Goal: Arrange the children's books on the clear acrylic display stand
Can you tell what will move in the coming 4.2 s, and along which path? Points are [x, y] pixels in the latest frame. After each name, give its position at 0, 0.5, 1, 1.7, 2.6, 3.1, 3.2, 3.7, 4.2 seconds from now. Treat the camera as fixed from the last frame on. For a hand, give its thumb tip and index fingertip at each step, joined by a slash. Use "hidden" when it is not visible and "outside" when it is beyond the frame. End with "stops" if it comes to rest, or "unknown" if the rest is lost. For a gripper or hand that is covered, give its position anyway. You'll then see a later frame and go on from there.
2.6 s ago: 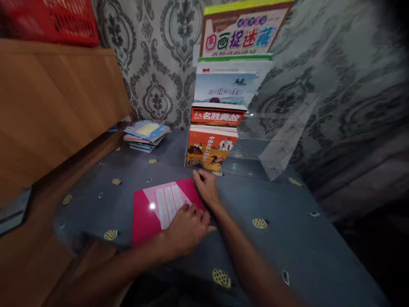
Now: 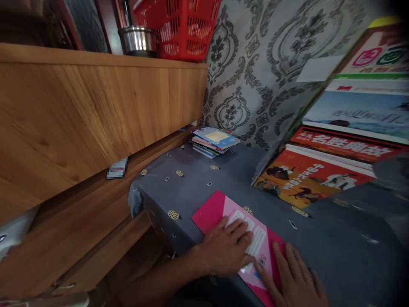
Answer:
pink children's picture puzzle book: [246, 243] [242, 236] [236, 225] [241, 236] [241, 230] [249, 238] [253, 243] [284, 254] [261, 235]
left hand: [256, 260]/[252, 232] [228, 225]/[230, 207] [225, 214]/[226, 201] [221, 216]/[228, 204] unknown

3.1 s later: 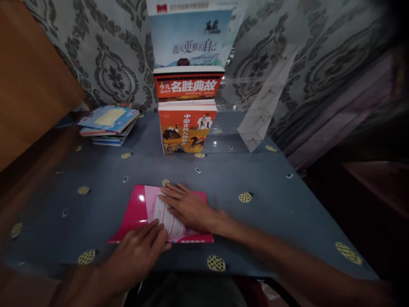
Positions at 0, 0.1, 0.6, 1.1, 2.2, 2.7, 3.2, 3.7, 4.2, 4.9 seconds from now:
pink children's picture puzzle book: [165, 217] [168, 220] [181, 221] [163, 216] [175, 205] [177, 205] [174, 205] [174, 206] [177, 198] [175, 199]
left hand: [166, 240]/[167, 236] [169, 242]/[169, 245] [167, 214]/[163, 233] [141, 190]/[149, 193] [149, 183]/[151, 173] [150, 182]/[148, 169] [174, 184]/[176, 174] [203, 246]/[214, 233] [191, 238]/[214, 235] [199, 246]/[214, 242]
right hand: [168, 209]/[158, 197] [172, 214]/[160, 203] [225, 186]/[209, 212] [191, 213]/[182, 207] [169, 185]/[162, 181] [166, 176]/[163, 166] [187, 169]/[177, 161] [186, 169]/[178, 161] [190, 169]/[183, 163] [191, 171]/[186, 163]

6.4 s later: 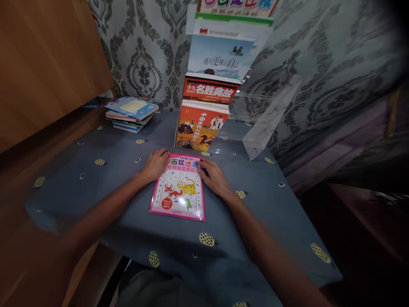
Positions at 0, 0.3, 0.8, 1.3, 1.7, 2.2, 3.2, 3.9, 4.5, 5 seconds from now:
left hand: [167, 158]/[170, 155] [169, 158]/[170, 155] [169, 158]/[171, 155] [169, 159]/[172, 155] [168, 158]/[171, 155] [169, 158]/[174, 155] [168, 160]/[173, 157] [177, 169]/[182, 167] [166, 158]/[173, 143] [167, 158]/[172, 147]
right hand: [198, 169]/[194, 163] [198, 170]/[194, 164] [198, 170]/[195, 164] [194, 170]/[194, 160] [194, 169]/[193, 159] [202, 165]/[198, 156] [201, 165]/[204, 171] [198, 171]/[204, 176] [177, 160]/[170, 153] [203, 161]/[196, 152]

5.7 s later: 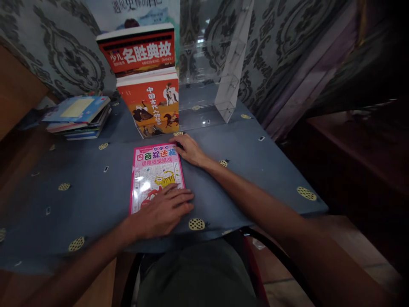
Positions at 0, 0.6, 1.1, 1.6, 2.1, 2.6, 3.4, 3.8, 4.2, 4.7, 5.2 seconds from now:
left hand: [182, 209]/[193, 207] [181, 214]/[193, 211] [178, 221]/[187, 217] [136, 220]/[141, 215] [138, 214]/[139, 212] [141, 165]/[144, 161] [143, 155]/[146, 150] [127, 146]/[121, 140] [138, 150]/[138, 147] [132, 146]/[131, 145] [127, 143]/[131, 148]
right hand: [175, 146]/[167, 143] [184, 174]/[171, 167] [183, 192]/[171, 188] [150, 228]/[143, 198] [166, 211]/[156, 188] [156, 181]/[151, 173] [161, 153]/[161, 144] [162, 152]/[161, 145] [163, 151]/[160, 140] [158, 142]/[159, 144] [153, 147]/[151, 153]

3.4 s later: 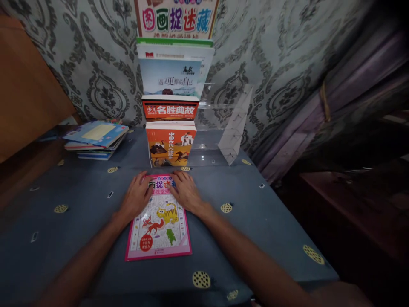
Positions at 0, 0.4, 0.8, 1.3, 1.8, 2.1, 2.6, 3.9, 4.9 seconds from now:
left hand: [150, 185]/[154, 180] [137, 174]/[132, 167] [147, 179]/[147, 176] [141, 175]/[141, 173] [137, 171]/[140, 176] [133, 170]/[139, 175] unknown
right hand: [168, 185]/[168, 176] [169, 184]/[168, 176] [169, 184]/[168, 172] [170, 177]/[167, 177] [164, 180]/[159, 185] [168, 176]/[155, 186] [173, 173]/[156, 185] [171, 172]/[157, 183] [178, 170]/[160, 178]

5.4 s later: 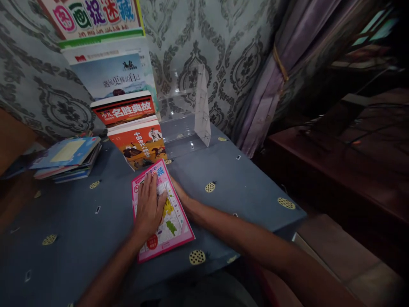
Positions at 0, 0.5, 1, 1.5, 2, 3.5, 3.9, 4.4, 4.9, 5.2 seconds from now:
pink children's picture puzzle book: [160, 209] [158, 216] [155, 219] [154, 219] [158, 215] [150, 201] [150, 204] [149, 203] [150, 207] [151, 206]
left hand: [164, 192]/[158, 173] [171, 192]/[164, 180] [160, 193]/[161, 187] [145, 196]/[150, 193] [142, 190]/[140, 186] [121, 183]/[127, 183] [118, 181]/[137, 181] [119, 183]/[127, 183] [140, 194]/[139, 183] [167, 218]/[173, 204]

